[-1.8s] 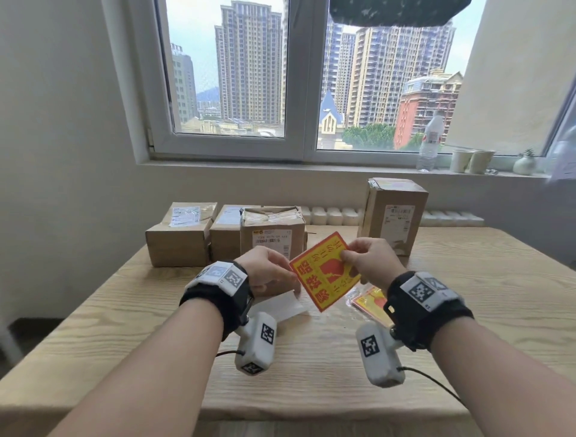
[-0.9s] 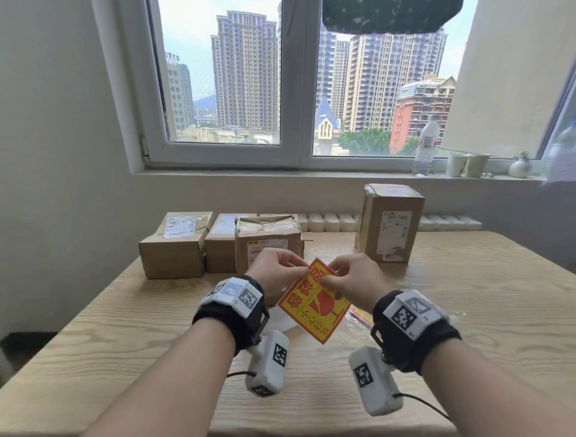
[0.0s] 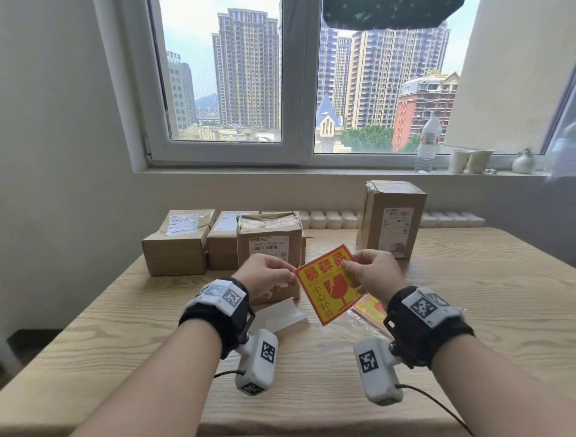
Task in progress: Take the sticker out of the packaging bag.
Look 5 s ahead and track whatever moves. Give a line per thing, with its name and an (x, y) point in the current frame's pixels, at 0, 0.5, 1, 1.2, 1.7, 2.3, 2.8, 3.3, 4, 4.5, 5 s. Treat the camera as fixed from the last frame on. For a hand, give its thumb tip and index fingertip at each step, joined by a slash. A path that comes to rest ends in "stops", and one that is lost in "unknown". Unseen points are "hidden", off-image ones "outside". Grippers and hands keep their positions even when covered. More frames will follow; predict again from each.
yellow and red fragile sticker: (329, 285) (332, 285) (330, 285) (329, 291) (330, 296) (318, 298) (322, 297) (320, 289) (317, 285) (317, 277) (328, 276)
white sticker backing sheet: hidden hidden hidden hidden hidden (316, 298) (320, 297) (313, 270) (311, 275) (295, 285) (272, 313)
left hand: (294, 273)/(300, 276) (294, 271)/(300, 276) (295, 268)/(299, 274) (294, 269)/(299, 275) (302, 266)/(306, 269) (309, 266)/(310, 269) (311, 265)/(313, 267) (296, 266)/(303, 269) (310, 257)/(306, 273) (284, 285)/(275, 284) (252, 316)/(243, 314)
right hand: (342, 260)/(342, 263) (343, 260)/(345, 266) (341, 261)/(343, 265) (341, 263)/(346, 261) (312, 264)/(308, 265) (307, 267)/(306, 270) (312, 263)/(314, 268) (326, 258)/(323, 264) (324, 263)/(323, 269) (338, 263)/(333, 268) (356, 253)/(350, 258)

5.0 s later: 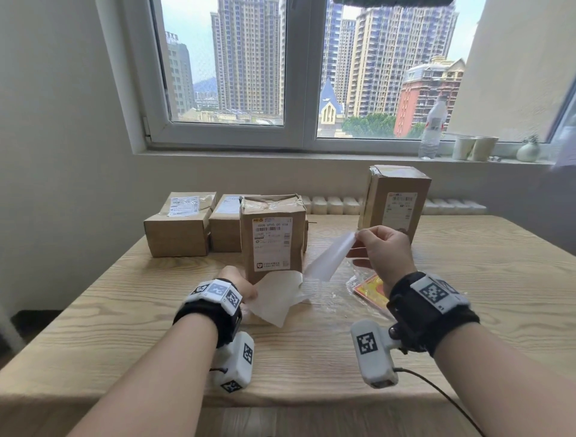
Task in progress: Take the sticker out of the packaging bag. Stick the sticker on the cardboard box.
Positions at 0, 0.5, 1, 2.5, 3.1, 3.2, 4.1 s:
yellow and red fragile sticker: (331, 257) (333, 260) (327, 258) (290, 173) (271, 195) (272, 196) (273, 202)
white sticker backing sheet: (274, 296) (239, 335) stops
left hand: (255, 296)/(245, 294) (262, 274)/(258, 268) (332, 265)/(315, 259) (266, 174)/(265, 179) (250, 193)/(244, 191) (251, 193)/(246, 192) (256, 198)/(249, 195)
right hand: (360, 235)/(354, 239) (350, 233)/(343, 240) (342, 231)/(333, 241) (314, 170)/(316, 171) (293, 194)/(295, 190) stops

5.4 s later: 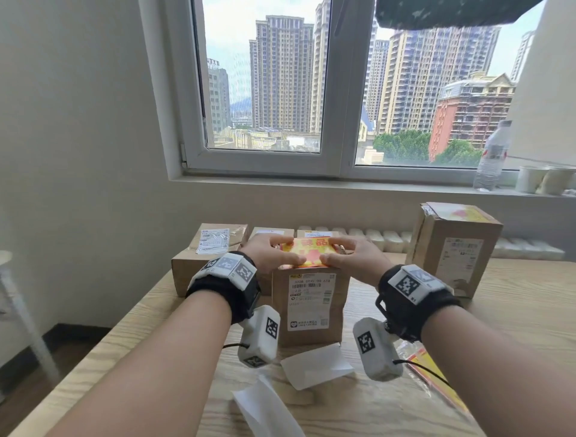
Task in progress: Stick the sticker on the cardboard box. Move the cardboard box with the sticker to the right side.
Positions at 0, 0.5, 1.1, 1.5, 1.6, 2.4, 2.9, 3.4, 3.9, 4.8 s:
yellow and red fragile sticker: (311, 251) (310, 252) (311, 243) (362, 204) (377, 200) (394, 213) (397, 221) stops
cardboard box with worn taped top: (311, 296) (311, 296) (311, 287) (360, 254) (376, 246) (392, 248) (395, 254) stops
left hand: (307, 258)/(295, 237) (284, 237)/(276, 237) (285, 284)/(293, 261) (339, 251)/(339, 226) (355, 243)/(356, 219) (377, 243)/(379, 231) (384, 248)/(380, 234) (371, 249)/(355, 228) (344, 272)/(349, 268) (368, 336)/(373, 337)
right hand: (319, 256)/(326, 240) (334, 240)/(338, 243) (336, 254)/(336, 269) (393, 213)/(401, 224) (406, 208)/(417, 219) (422, 230)/(427, 228) (429, 237)/(429, 235) (434, 236)/(431, 236) (423, 271)/(416, 275) (414, 355)/(411, 353)

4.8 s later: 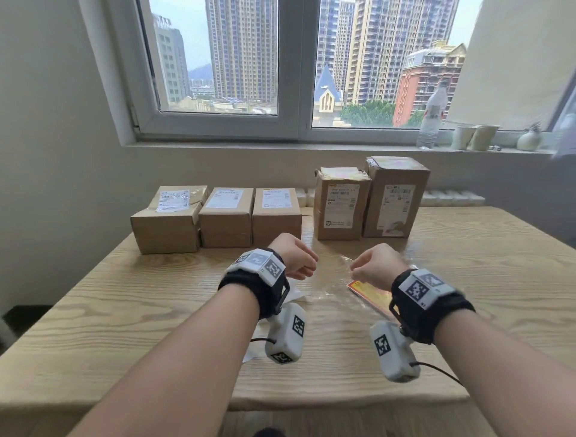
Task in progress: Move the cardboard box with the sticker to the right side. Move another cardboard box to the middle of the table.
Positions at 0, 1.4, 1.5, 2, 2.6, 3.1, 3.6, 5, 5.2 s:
neat cardboard box with shipping label: (276, 215) (279, 210) (279, 211) (286, 226) (282, 213) (277, 223) (274, 237) (280, 229) (280, 229)
left hand: (312, 263)/(317, 263) (267, 207)/(266, 197) (264, 206)/(262, 195) (275, 231)/(257, 221) (262, 232)/(252, 209) (264, 247)/(250, 210) (262, 253)/(249, 227) (341, 282)/(341, 281) (347, 287)/(352, 284)
right hand: (350, 274)/(347, 273) (289, 212)/(291, 210) (290, 213)/(294, 210) (306, 233)/(309, 227) (301, 226)/(312, 209) (298, 237)/(306, 215) (295, 240)/(302, 226) (348, 270)/(358, 278) (355, 280)/(359, 285)

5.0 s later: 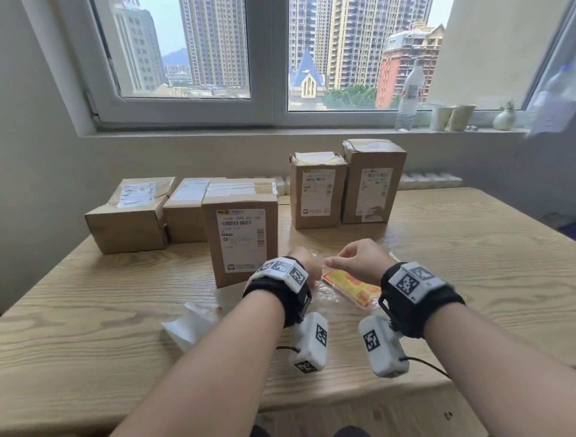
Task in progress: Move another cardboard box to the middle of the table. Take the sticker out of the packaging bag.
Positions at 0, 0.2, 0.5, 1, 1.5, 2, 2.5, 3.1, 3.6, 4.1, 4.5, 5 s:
clear plastic bag of stickers: (353, 287) (357, 288) (359, 284) (362, 284) (365, 281) (361, 292) (343, 347) stops
yellow and red fragile sticker: hidden hidden hidden hidden (336, 276) (319, 262) (297, 225) (313, 251) (312, 253) (307, 261) (301, 266) (297, 269)
white sticker backing sheet: hidden hidden hidden hidden hidden hidden hidden hidden hidden (304, 266) (298, 271) (295, 274)
left hand: (318, 273)/(318, 271) (324, 277)/(329, 274) (340, 281)/(330, 277) (330, 277)/(328, 279) (318, 263)/(315, 270) (311, 239)/(306, 238) (287, 222)/(287, 216) (290, 225)/(292, 229) (289, 225)/(293, 228) (295, 222)/(299, 226) (300, 228)/(304, 229) (301, 228)/(305, 231)
right hand: (324, 261)/(334, 268) (331, 270)/(335, 275) (339, 257)/(339, 265) (345, 259)/(343, 266) (351, 254)/(350, 266) (343, 250)/(341, 250) (298, 232)/(297, 224) (301, 226)/(296, 222) (302, 230)/(297, 224) (295, 232)/(294, 227) (299, 235)/(298, 231) (297, 235)/(298, 234)

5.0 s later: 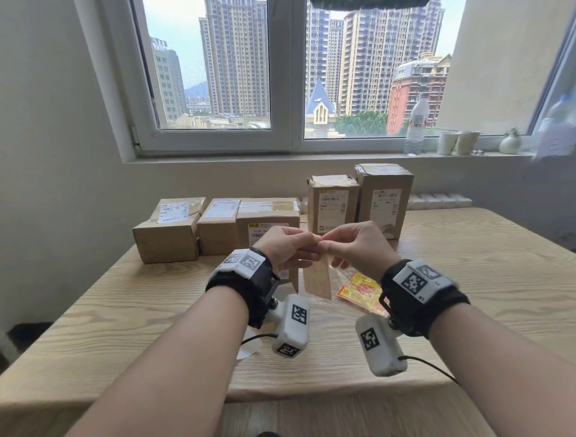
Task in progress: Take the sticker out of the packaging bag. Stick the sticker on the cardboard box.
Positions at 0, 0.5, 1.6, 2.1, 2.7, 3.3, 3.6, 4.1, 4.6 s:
yellow and red fragile sticker: (317, 274) (317, 277) (317, 241) (319, 207) (313, 223) (299, 192) (288, 173) (268, 180) (269, 200)
white sticker backing sheet: (316, 275) (315, 278) (255, 279) (252, 297) (245, 329) stops
left hand: (320, 239)/(324, 242) (324, 247)/(327, 250) (214, 291)/(218, 295) (205, 294)/(204, 296) (236, 276)/(234, 282) (283, 200)/(281, 201) (264, 181)/(262, 173) (243, 178)/(235, 173) (248, 198)/(237, 190)
right hand: (317, 244)/(317, 244) (326, 244)/(324, 250) (354, 221)/(348, 225) (357, 196)/(351, 201) (339, 203)/(337, 206) (325, 178)/(327, 169) (312, 171)/(322, 154) (292, 179)/(299, 170) (293, 201)/(293, 195)

